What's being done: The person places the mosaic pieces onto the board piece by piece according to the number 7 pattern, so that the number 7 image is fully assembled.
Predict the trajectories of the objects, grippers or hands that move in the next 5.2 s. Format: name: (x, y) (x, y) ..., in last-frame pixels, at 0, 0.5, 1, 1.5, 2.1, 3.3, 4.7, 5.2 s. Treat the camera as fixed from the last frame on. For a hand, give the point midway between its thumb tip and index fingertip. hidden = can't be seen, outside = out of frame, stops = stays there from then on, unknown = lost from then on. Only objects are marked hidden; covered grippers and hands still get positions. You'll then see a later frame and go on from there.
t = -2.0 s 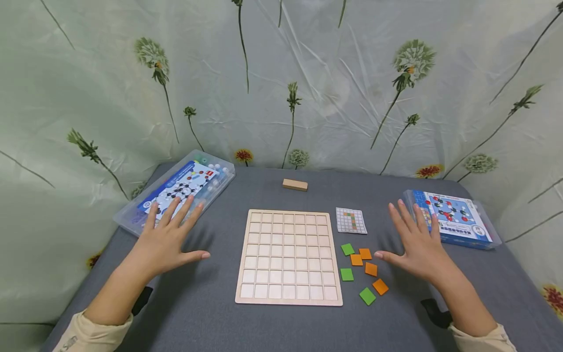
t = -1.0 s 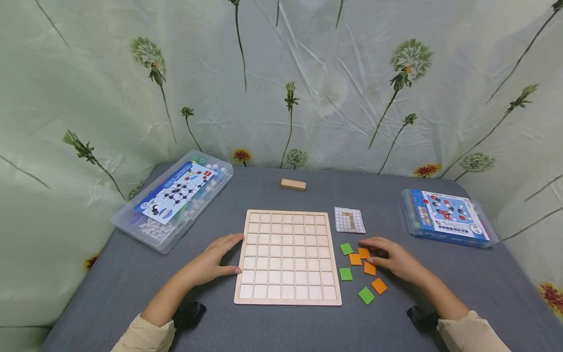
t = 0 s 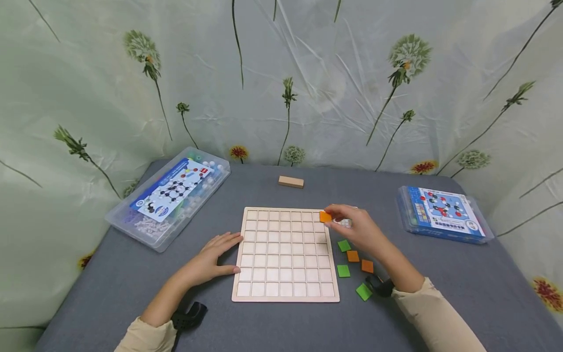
orange square mosaic tile: (325, 217) (278, 214) (275, 224) stops
green square mosaic tile: (344, 245) (344, 245) (344, 245) (344, 245) (344, 245) (341, 235) (286, 225) (285, 226)
right hand: (323, 219) (275, 218) (270, 227) (272, 226) (307, 216) (337, 238) (281, 228) (280, 226)

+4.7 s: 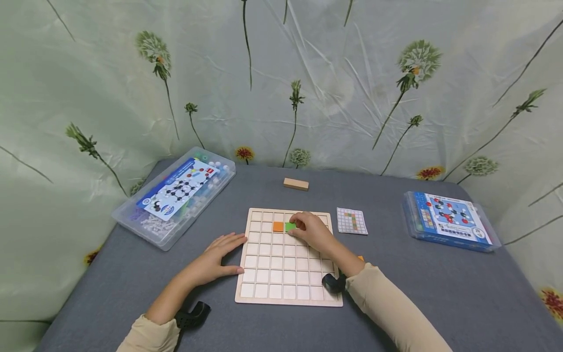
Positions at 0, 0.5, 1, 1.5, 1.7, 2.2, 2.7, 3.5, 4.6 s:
orange square mosaic tile: (361, 258) (361, 258) (361, 258) (359, 262) (359, 263) (339, 235) (302, 218) (301, 228) (301, 228)
right hand: (286, 230) (285, 228) (316, 222) (352, 260) (355, 263) (336, 238) (299, 220) (298, 229) (345, 279)

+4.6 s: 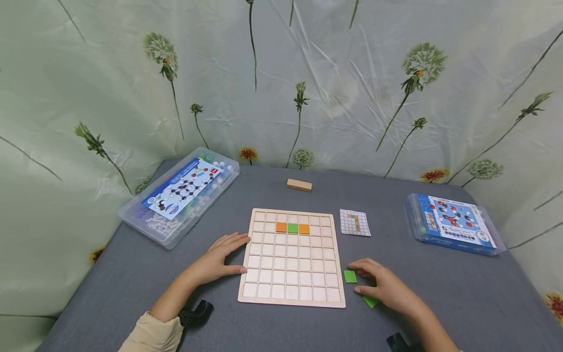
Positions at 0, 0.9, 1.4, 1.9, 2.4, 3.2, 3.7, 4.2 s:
green square mosaic tile: (350, 277) (308, 235) (305, 241) stops
orange square mosaic tile: (377, 272) (377, 272) (377, 272) (377, 272) (377, 272) (367, 262) (319, 246) (304, 252)
right hand: (348, 280) (307, 238) (303, 243) (304, 240) (351, 247) (364, 264) (316, 248) (301, 255)

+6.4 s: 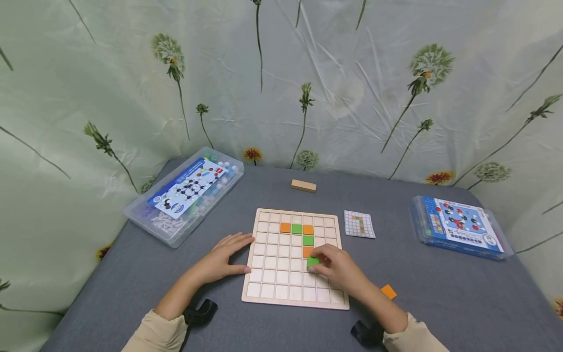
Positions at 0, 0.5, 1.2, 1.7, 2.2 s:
right hand: (307, 266) (303, 267) (313, 263) (370, 278) unknown

